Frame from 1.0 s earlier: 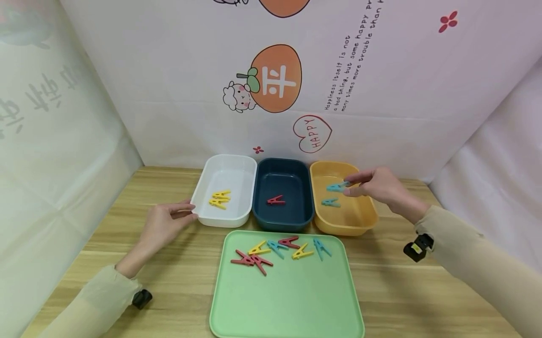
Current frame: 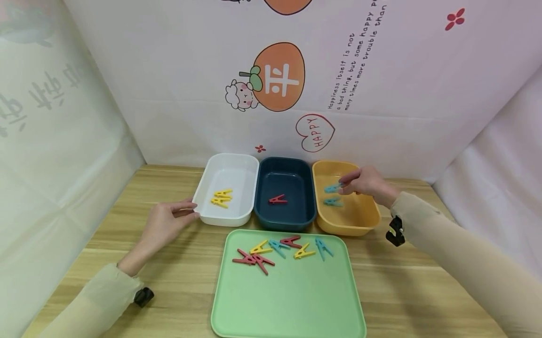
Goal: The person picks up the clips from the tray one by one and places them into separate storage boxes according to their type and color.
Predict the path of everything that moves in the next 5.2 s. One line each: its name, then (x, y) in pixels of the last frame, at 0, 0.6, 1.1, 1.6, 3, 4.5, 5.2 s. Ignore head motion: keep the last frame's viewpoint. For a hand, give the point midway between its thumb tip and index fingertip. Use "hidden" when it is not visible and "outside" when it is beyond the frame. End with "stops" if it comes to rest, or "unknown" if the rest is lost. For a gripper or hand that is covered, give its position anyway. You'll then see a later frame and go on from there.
light blue clothespin: (334, 189) (333, 199) (334, 209) stops
right hand: (343, 187) (344, 197) (345, 196) (344, 203) (330, 254) (318, 259) (317, 264)

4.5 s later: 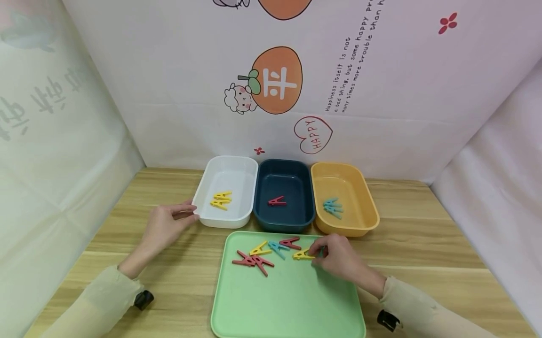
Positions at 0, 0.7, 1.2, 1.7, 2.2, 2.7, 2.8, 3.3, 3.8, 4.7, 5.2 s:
yellow clothespin: (302, 255) (302, 257) (302, 259) (301, 263) (302, 265) (303, 266) (304, 265) (306, 265) (308, 266) (308, 265) (309, 258)

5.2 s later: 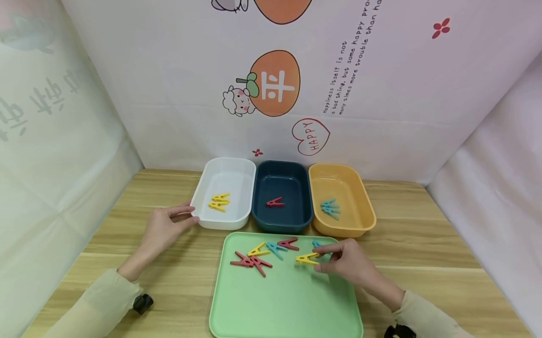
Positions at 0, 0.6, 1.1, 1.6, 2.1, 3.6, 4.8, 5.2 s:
yellow clothespin: (307, 258) (304, 237) (296, 220) (282, 198) (263, 184) (234, 181) (229, 189) (239, 199)
right hand: (318, 260) (317, 238) (310, 220) (295, 198) (275, 184) (242, 181) (238, 187) (239, 184)

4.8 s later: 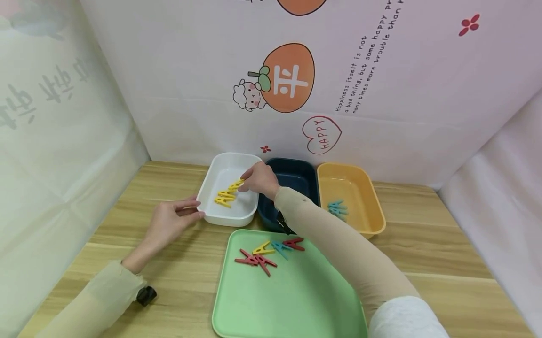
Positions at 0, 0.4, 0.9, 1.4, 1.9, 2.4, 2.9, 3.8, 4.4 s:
yellow clothespin: (236, 186) (246, 197) stops
right hand: (245, 184) (246, 181) (254, 184) (272, 195) (285, 214) (299, 226) (306, 237) (325, 250) (333, 253)

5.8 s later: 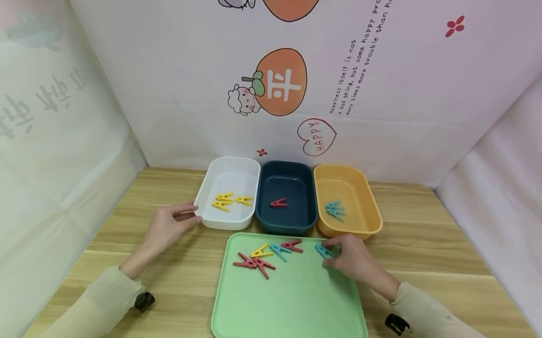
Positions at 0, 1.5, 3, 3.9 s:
light blue clothespin: (324, 252) (315, 261) stops
right hand: (327, 256) (325, 264) (324, 267) (326, 260)

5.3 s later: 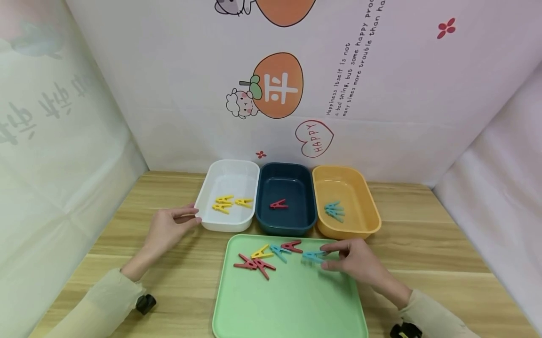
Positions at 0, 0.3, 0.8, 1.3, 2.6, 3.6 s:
light blue clothespin: (314, 256) (315, 252) (319, 247) (331, 218) (334, 192) (329, 195)
right hand: (326, 257) (328, 255) (331, 248) (344, 220) (345, 192) (340, 194)

